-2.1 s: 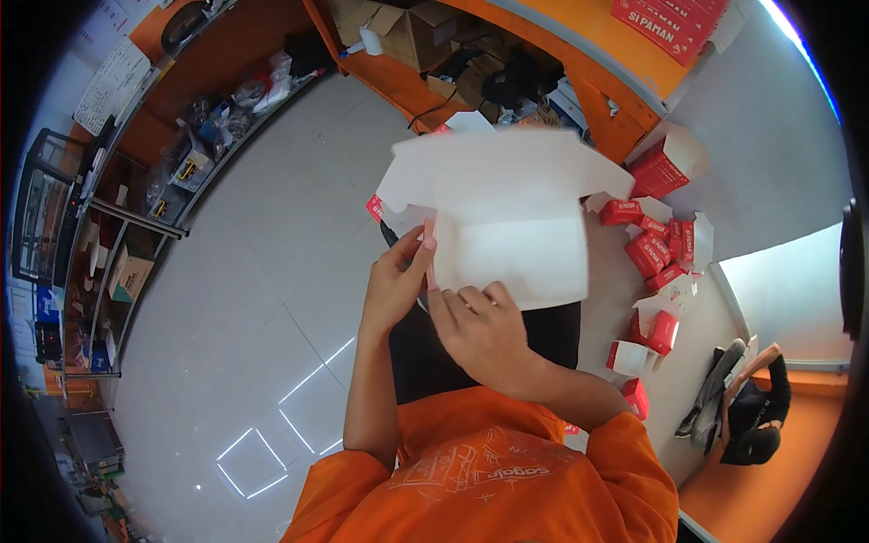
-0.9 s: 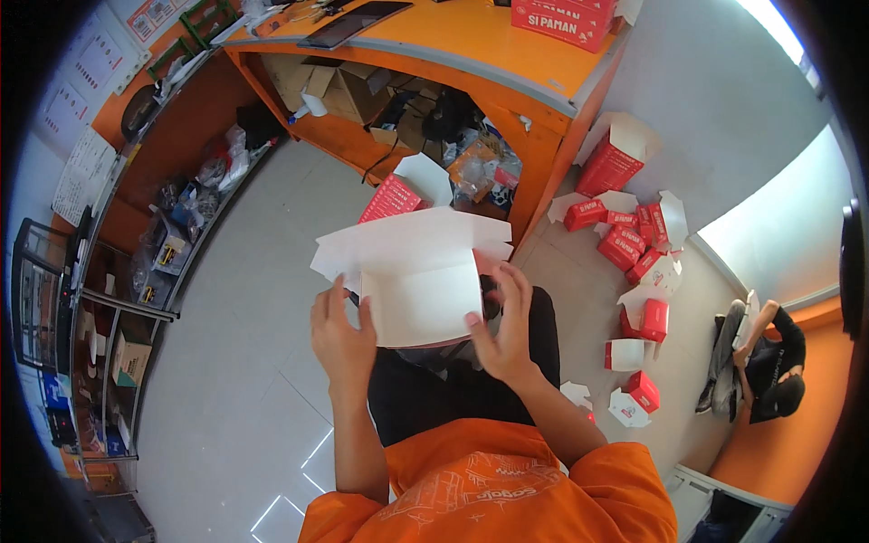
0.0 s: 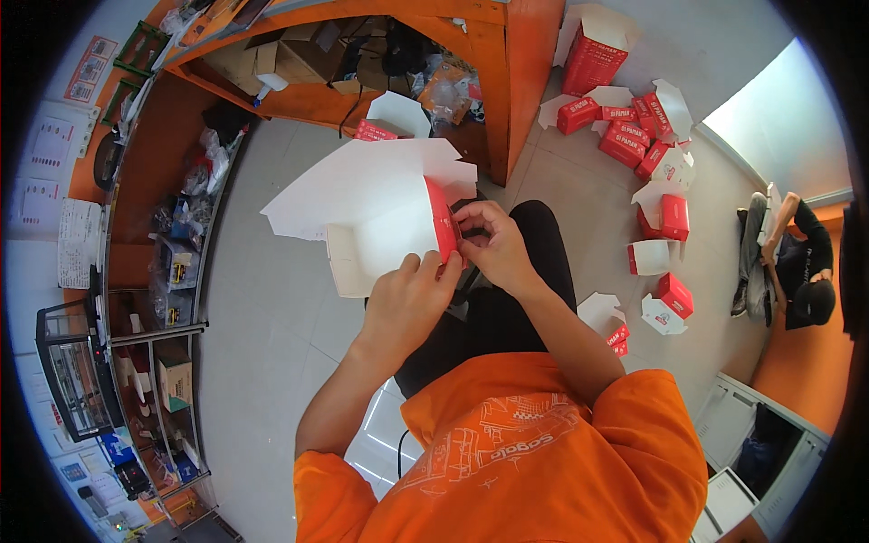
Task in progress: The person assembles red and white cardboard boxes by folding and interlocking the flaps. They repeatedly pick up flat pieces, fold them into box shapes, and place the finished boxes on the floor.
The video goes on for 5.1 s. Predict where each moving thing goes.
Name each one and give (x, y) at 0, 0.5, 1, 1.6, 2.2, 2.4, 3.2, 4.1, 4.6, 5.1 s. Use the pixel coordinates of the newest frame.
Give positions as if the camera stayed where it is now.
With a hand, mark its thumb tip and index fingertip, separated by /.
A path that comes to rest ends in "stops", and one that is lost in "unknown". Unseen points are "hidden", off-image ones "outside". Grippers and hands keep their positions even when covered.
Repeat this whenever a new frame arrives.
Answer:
red and white cardboard box: (383, 224) (377, 223) (377, 230) (372, 224) (368, 227) (364, 226) (377, 227) (355, 239) (283, 316) (353, 292)
red and white cardboard box: (649, 258) (649, 258) (649, 258) (649, 258) (649, 258) (649, 258) (649, 258) (649, 258) (648, 252) (633, 247)
stack of nested red boxes: hidden hidden hidden hidden hidden hidden (414, 277) (408, 246) (326, 319) (410, 281)
left hand: (428, 287)/(447, 256) (428, 282)/(443, 256) (432, 286)/(447, 260) (417, 225)/(429, 213) (407, 231)/(409, 227) (405, 230)/(410, 225) (369, 230)/(360, 213) (298, 257)/(303, 253) (248, 296)/(240, 303) (302, 302)/(316, 315)
right hand: (457, 244)/(454, 217) (455, 245)/(449, 224) (453, 248)/(449, 225) (448, 248)/(444, 222) (431, 217)/(437, 204) (429, 212)/(433, 205) (437, 216)/(440, 204) (466, 237)/(473, 206) (623, 269)/(634, 253) (668, 240)/(670, 237)

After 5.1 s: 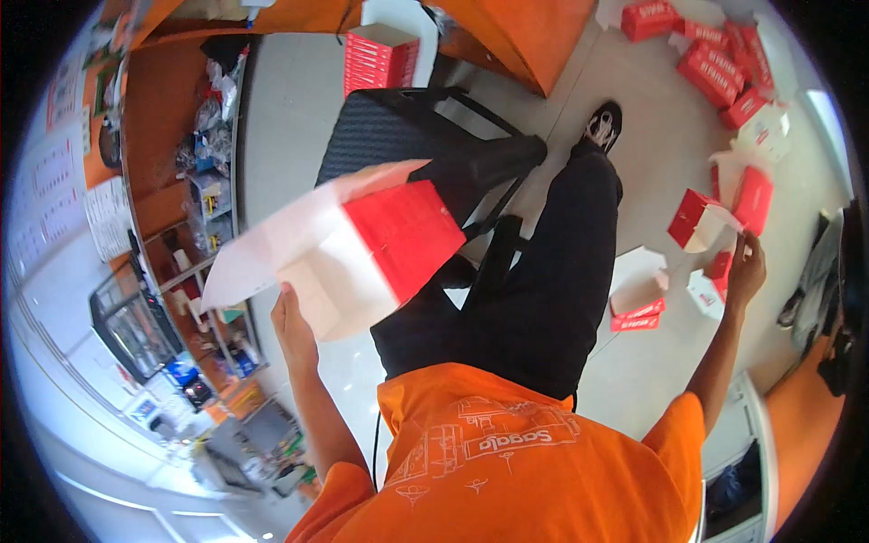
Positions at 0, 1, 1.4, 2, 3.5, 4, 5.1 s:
red and white cardboard box: (699, 221) (283, 299) (279, 290) (283, 293) (277, 312) (272, 322) hidden
stack of nested red boxes: (405, 238) (395, 287) hidden hidden hidden (391, 294) (372, 274)
left hand: (282, 286)/(304, 288) (307, 252)/(299, 233) (404, 302)/(391, 267) (402, 283)/(403, 274) (363, 254)/(368, 246) (331, 244)/(306, 225) (280, 249)/(286, 251)
right hand: (742, 235)/(746, 230) (417, 212)/(415, 171) (449, 224)/(415, 189) (437, 220)/(427, 198) (396, 208)/(391, 194) (383, 216)/(383, 185) (645, 38)/(642, 13)

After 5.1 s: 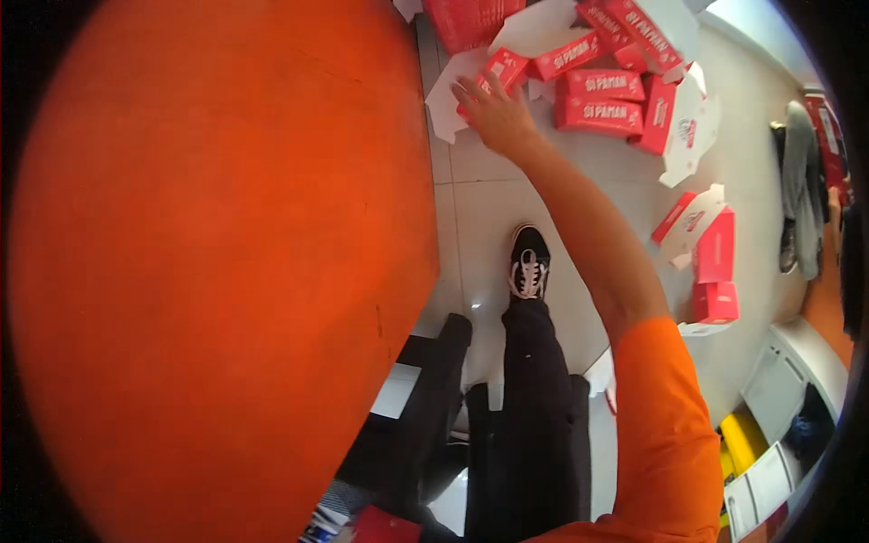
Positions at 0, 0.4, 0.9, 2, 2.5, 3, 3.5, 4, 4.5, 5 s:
red and white cardboard box: (486, 84) (522, 196) outside outside outside outside outside outside outside outside
stack of nested red boxes: (384, 527) (380, 539) (388, 476) hidden hidden hidden hidden hidden (396, 509) (391, 506)
left hand: outside/(313, 538) outside outside outside outside outside outside outside outside outside
right hand: (492, 140)/(472, 107) (543, 237)/(545, 231) outside outside outside outside outside outside outside outside

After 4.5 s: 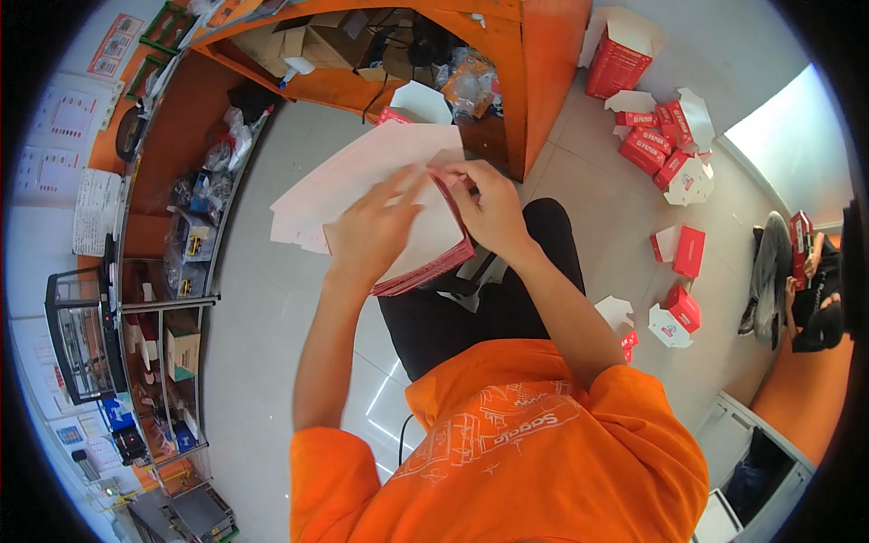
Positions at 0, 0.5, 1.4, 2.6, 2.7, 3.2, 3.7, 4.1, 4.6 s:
red and white cardboard box: (387, 210) (381, 217) (327, 214) (376, 212) (376, 212) hidden hidden hidden hidden
red and white cardboard box: (616, 322) (616, 322) (611, 329) (602, 209) (543, 214) (339, 202) (350, 209) (350, 202) (364, 215)
stack of nested red boxes: (424, 271) (413, 276) (351, 253) (427, 246) (427, 246) (427, 246) (427, 246) (427, 246) (426, 253)
left hand: (407, 205)/(406, 186) (325, 244)/(329, 239) (274, 257)/(271, 255) (308, 272)/(309, 264) (322, 272)/(327, 260) (330, 239)/(328, 225) (459, 249)/(456, 202) (432, 230)/(435, 205) (439, 251)/(447, 231)
right hand: (449, 183)/(444, 171) (430, 200)/(423, 162) (600, 326)/(602, 317) (597, 273)/(592, 267) (530, 296)/(514, 293) (420, 234)/(402, 197) (461, 226)/(442, 162) (453, 210)/(433, 162) (458, 214)/(438, 182)

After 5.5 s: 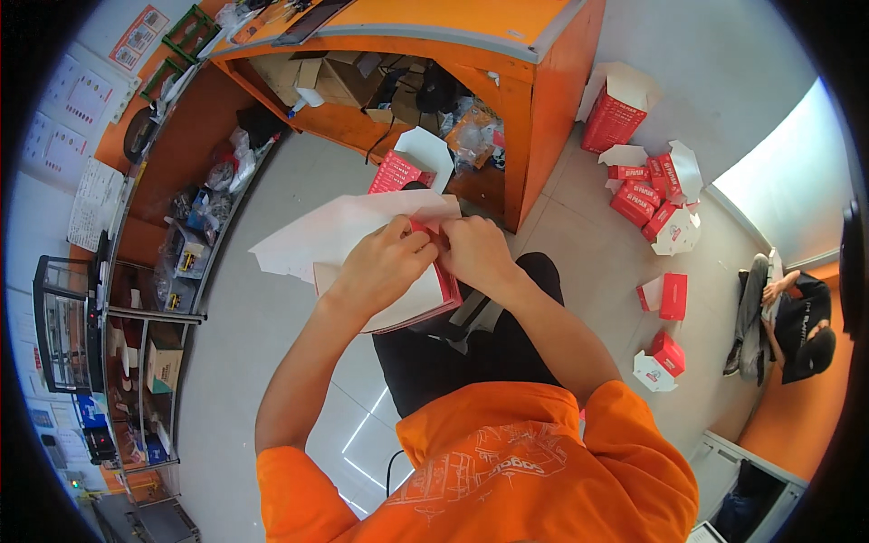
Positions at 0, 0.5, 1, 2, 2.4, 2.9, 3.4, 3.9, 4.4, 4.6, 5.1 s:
red and white cardboard box: (373, 255) (366, 253) (344, 246) (283, 256) (365, 250) hidden hidden hidden hidden hidden hidden
red and white cardboard box: (598, 411) (598, 411) (598, 411) (605, 377) (587, 256) (358, 249) (355, 251) (365, 244) (371, 261) (373, 263) (380, 284)
stack of nested red boxes: (421, 312) (408, 314) (394, 300) (386, 292) (417, 299) (452, 275) (438, 297) (440, 297) hidden hidden hidden
left hand: (415, 260)/(422, 254) (411, 253)/(417, 243) (296, 285)/(291, 267) (268, 306)/(271, 298) (315, 301)/(310, 285) (337, 294)/(338, 283) (406, 293)/(384, 256) (425, 289)/(438, 268) (438, 322)/(445, 298) (435, 322)/(448, 300) (443, 343)/(456, 323)
right hand: (442, 244)/(450, 241) (436, 232)/(435, 226) (460, 272)/(460, 248) (589, 392)/(591, 385) (549, 324)/(549, 316) (380, 329)/(372, 320) (463, 251)/(451, 222) (451, 267)/(439, 232) (457, 274)/(453, 251) (459, 282)/(452, 259) (455, 286)/(449, 262)

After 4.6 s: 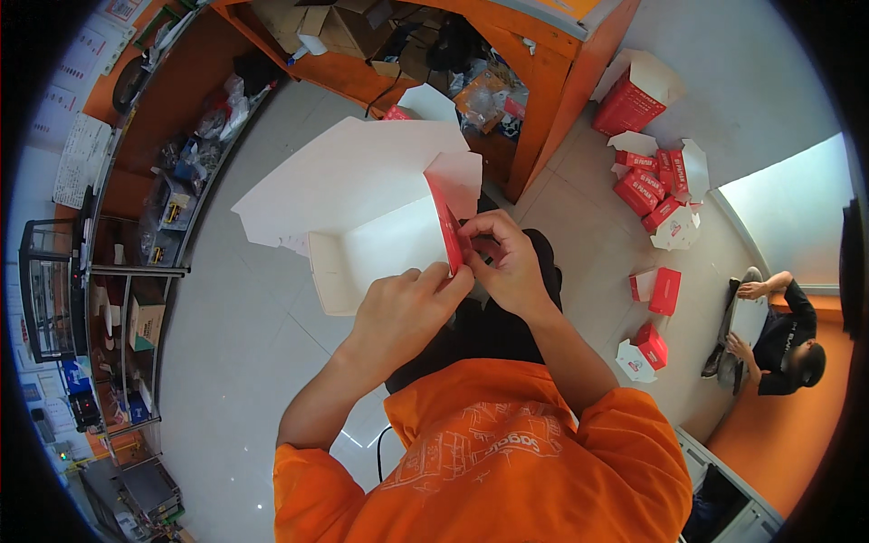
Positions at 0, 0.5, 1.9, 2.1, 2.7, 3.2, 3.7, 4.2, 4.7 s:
red and white cardboard box: (377, 233) (386, 257) (371, 244) (375, 243) hidden hidden hidden (435, 210) hidden
red and white cardboard box: (645, 352) (645, 352) (645, 352) (645, 352) (645, 352) (646, 367) (634, 328) (654, 222) (374, 255)
stack of nested red boxes: hidden hidden (409, 300) (406, 302) hidden hidden hidden (437, 273) (437, 273)
left hand: (437, 298)/(454, 277) (444, 322)/(459, 302) (309, 260)/(301, 246) (308, 265)/(305, 247) unknown
right hand: (464, 256)/(460, 232) (460, 261)/(456, 235) (451, 249)/(436, 225) (453, 253)/(438, 226) (605, 294)/(608, 289) (607, 365)/(607, 367) (623, 335)/(636, 333) (610, 287)/(634, 297) (439, 394)/(451, 372)

